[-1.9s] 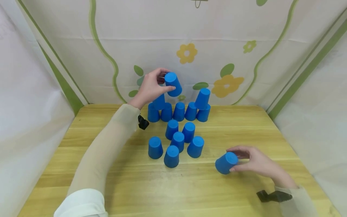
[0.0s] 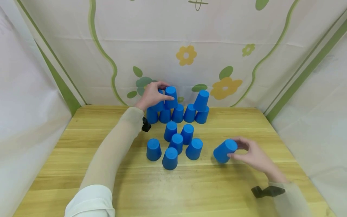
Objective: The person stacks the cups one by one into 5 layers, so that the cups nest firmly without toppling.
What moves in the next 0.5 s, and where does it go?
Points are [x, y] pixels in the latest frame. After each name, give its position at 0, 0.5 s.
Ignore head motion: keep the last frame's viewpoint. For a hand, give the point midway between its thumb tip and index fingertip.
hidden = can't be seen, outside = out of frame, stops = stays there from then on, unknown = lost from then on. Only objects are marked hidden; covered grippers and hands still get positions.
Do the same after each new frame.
blue plastic cup: [225, 151] [219, 120]
right hand: [230, 150] [225, 117]

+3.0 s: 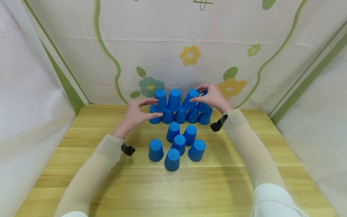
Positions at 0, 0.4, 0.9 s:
left hand: [159, 107] [161, 114] [160, 126]
right hand: [193, 95] [192, 95] [200, 90]

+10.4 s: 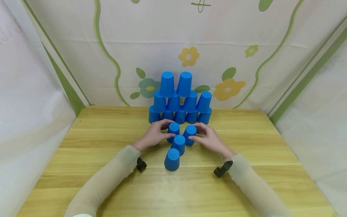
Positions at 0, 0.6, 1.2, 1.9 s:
blue plastic cup: [190, 135] [198, 117] [205, 98] [202, 85]
right hand: [191, 132] [202, 115] [210, 93] [205, 79]

